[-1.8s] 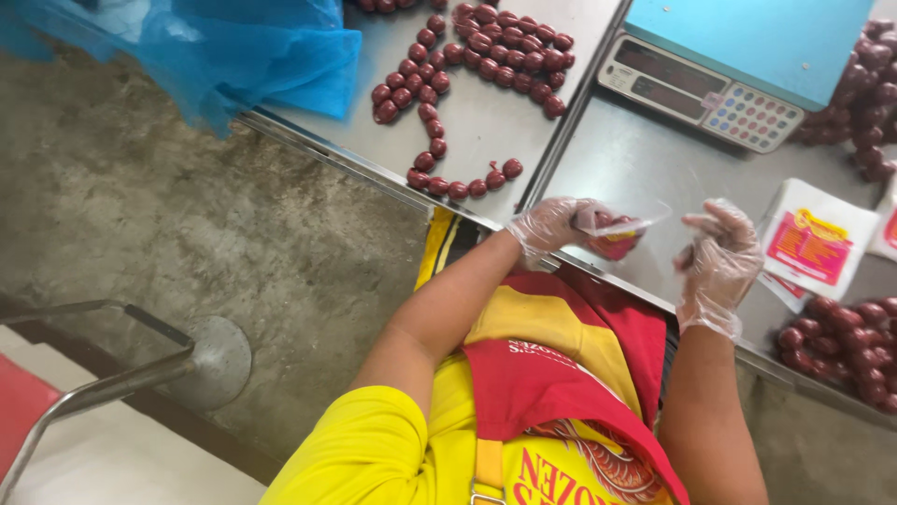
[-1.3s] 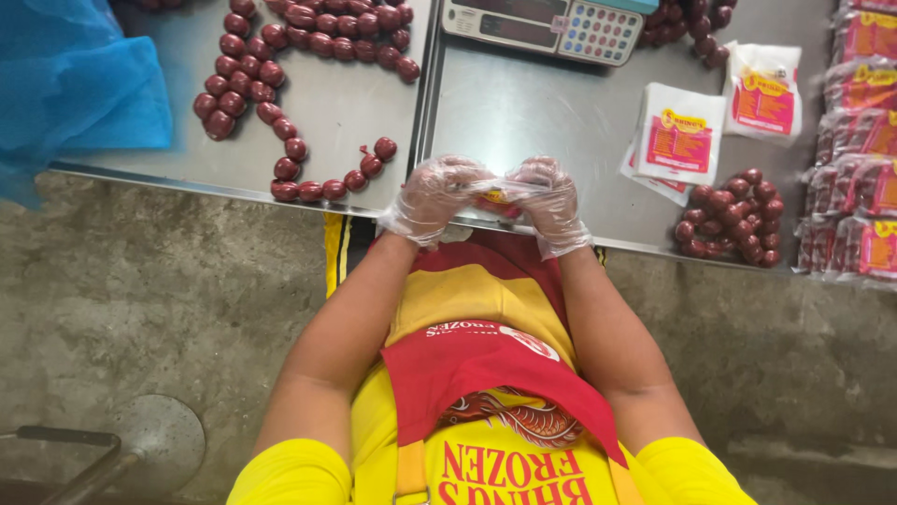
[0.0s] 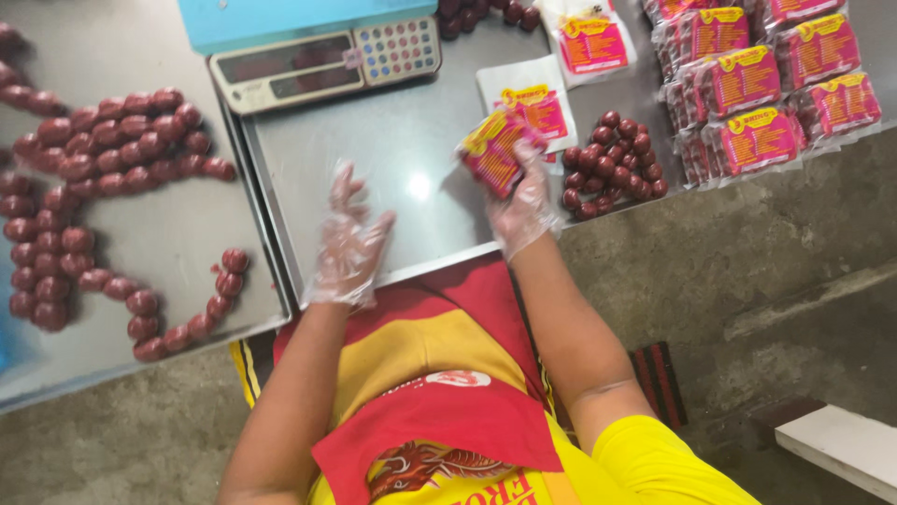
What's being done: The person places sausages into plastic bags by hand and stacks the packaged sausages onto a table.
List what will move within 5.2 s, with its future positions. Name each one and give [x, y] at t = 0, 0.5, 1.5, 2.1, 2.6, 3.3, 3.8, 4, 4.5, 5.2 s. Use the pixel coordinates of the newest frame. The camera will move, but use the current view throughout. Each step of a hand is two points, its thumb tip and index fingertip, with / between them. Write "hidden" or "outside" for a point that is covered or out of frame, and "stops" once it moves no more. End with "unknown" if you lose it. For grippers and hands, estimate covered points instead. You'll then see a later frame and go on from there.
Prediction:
filled pink-label sausage bag: [500, 149] outside hidden outside outside hidden hidden hidden hidden hidden
string of red sausages: [119, 139] [119, 139] [119, 139] [119, 139] [146, 118] [171, 153] [389, 220] [386, 231] [373, 242] [350, 253]
left hand: [391, 220]/[344, 169] [358, 206]/[357, 186] [357, 191]/[357, 172] [360, 208]/[353, 191] [197, 128]/[153, 85] [173, 55]/[149, 16] [325, 177]/[316, 171] [325, 219]/[328, 191] [370, 273]/[342, 213] [360, 273]/[342, 225]
right hand: [520, 139]/[508, 121] outside outside outside [418, 221]/[426, 175] [325, 194]/[274, 243] [422, 161]/[423, 138] [417, 193]/[414, 178] [417, 198]/[398, 177] [421, 255]/[401, 221]

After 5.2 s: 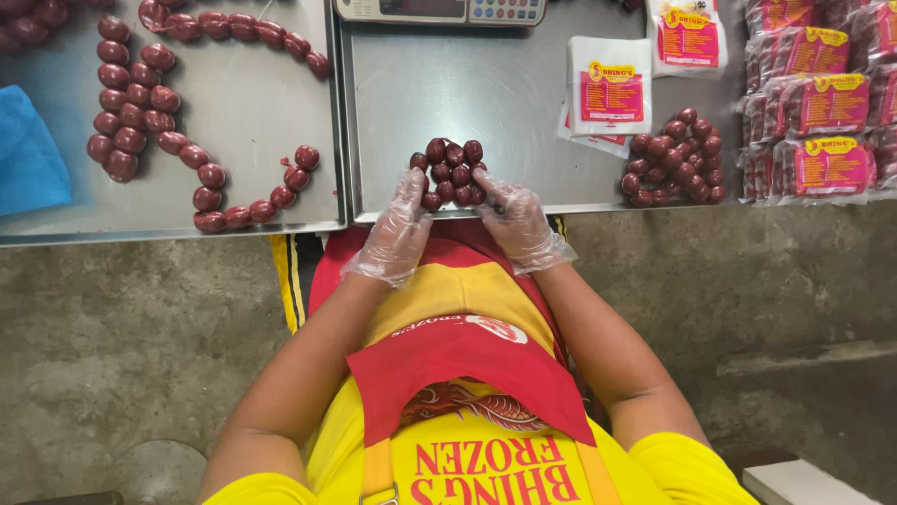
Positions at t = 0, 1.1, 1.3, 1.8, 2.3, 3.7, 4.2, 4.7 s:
string of red sausages: [450, 173] [382, 189] [419, 182] stops
plastic bag with pink label: [611, 87] [592, 68] [611, 73] [368, 126] [367, 150] [412, 151] [405, 139] [400, 169]
left hand: [426, 209]/[424, 157] [391, 188]/[389, 149] [418, 173]/[393, 127] [353, 123]/[359, 129] [370, 158]/[295, 106] [370, 159]/[348, 111] [370, 172]/[382, 129] [367, 174]/[360, 170]
right hand: [483, 207]/[475, 170] [632, 37]/[633, 40] [586, 52]/[608, 51] [456, 80]/[451, 65] [397, 159]/[406, 185] [413, 175]/[412, 171] [458, 145]/[462, 155] [430, 162]/[432, 166]

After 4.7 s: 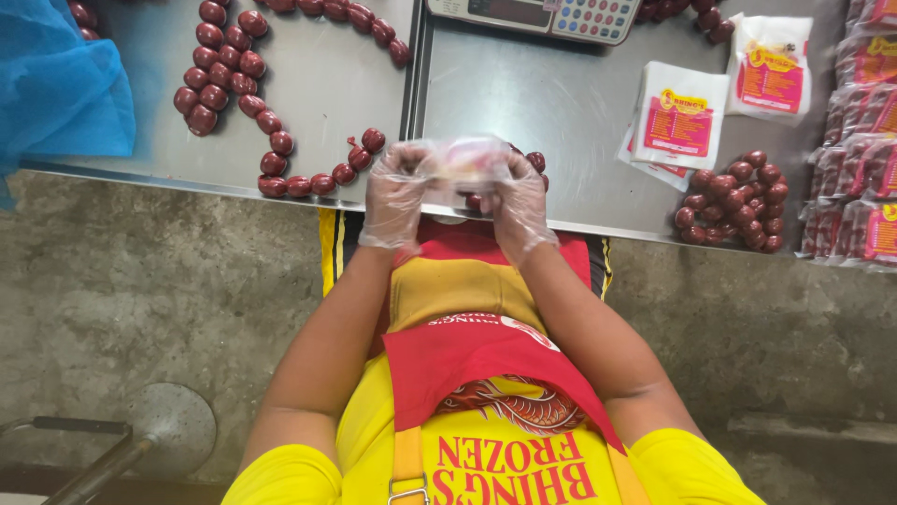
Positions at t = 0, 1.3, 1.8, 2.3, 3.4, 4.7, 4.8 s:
string of red sausages: [507, 180] [532, 190] [536, 204] [525, 195] [500, 187] [493, 158] [492, 156]
plastic bag with pink label: [465, 161] [503, 147] [515, 160] [510, 152] [491, 162] stops
left hand: [436, 160]/[430, 156] [484, 126]/[473, 123] [500, 186]/[494, 154] [501, 172]/[488, 151] [482, 215]/[488, 166] [480, 196]/[478, 175] [466, 178]/[475, 173]
right hand: [494, 161]/[495, 165] [530, 196]/[527, 184] [530, 211]/[521, 197] [525, 159]/[536, 173] [498, 220]/[499, 171] [498, 192]/[508, 190] [513, 191]/[516, 182]

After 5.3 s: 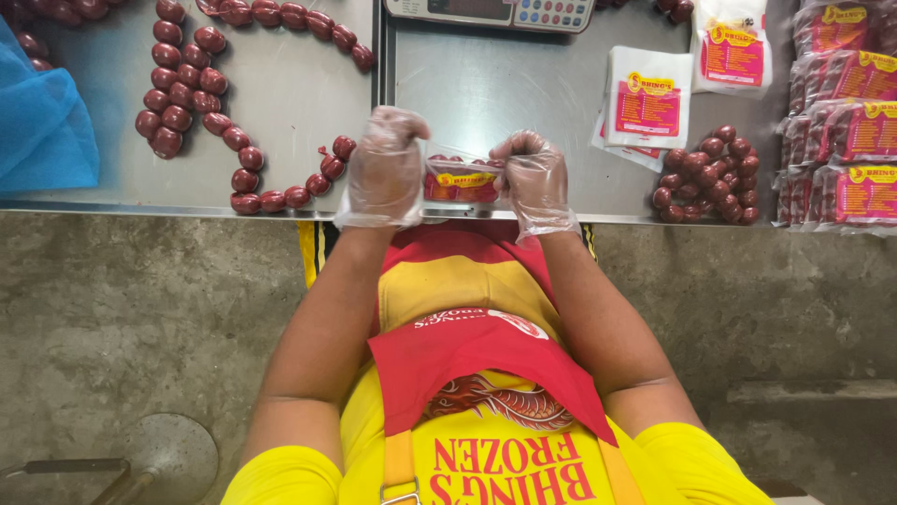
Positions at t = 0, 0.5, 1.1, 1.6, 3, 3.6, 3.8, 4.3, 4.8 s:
plastic bag with pink label: [461, 180] [465, 186] [464, 208] [475, 203] [845, 12] hidden hidden hidden hidden
string of red sausages: [249, 198] [249, 198] [249, 198] [249, 198] [249, 198] [249, 198] [249, 198] [265, 159] [377, 101]
left hand: [409, 132]/[425, 131] [459, 199]/[458, 175] [454, 214]/[437, 203] [479, 224]/[495, 185] [535, 79]/[543, 66] [534, 79]/[540, 68] [528, 67]/[533, 50] [346, 161]/[321, 144] [474, 109]/[481, 57]
right hand: [509, 161]/[499, 152] [538, 159]/[549, 132] [475, 205]/[483, 206] [490, 187]/[483, 163] [874, 3]/outside outside [728, 36]/outside [533, 149]/[472, 134] [430, 158]/[392, 190]

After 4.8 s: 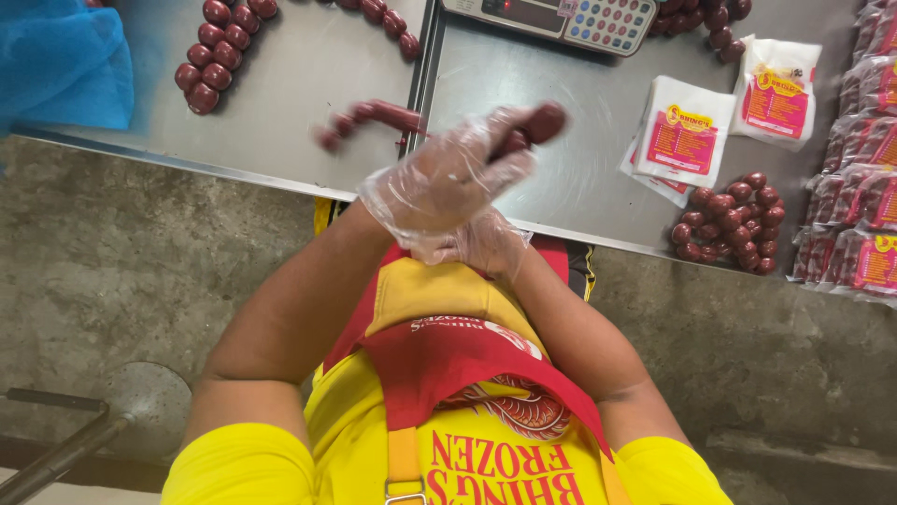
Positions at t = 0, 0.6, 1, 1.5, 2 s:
string of red sausages: [421, 123] [490, 206] [499, 199] [487, 160] [473, 166]
left hand: [519, 154]/[533, 105] [476, 160]/[472, 124] [484, 218]/[484, 164] [473, 141]/[445, 102] [456, 200]/[442, 140]
right hand: [461, 182]/[419, 207] [533, 159]/[537, 114] [536, 177]/[522, 146] [524, 198]/[522, 155] [548, 176]/[554, 148]

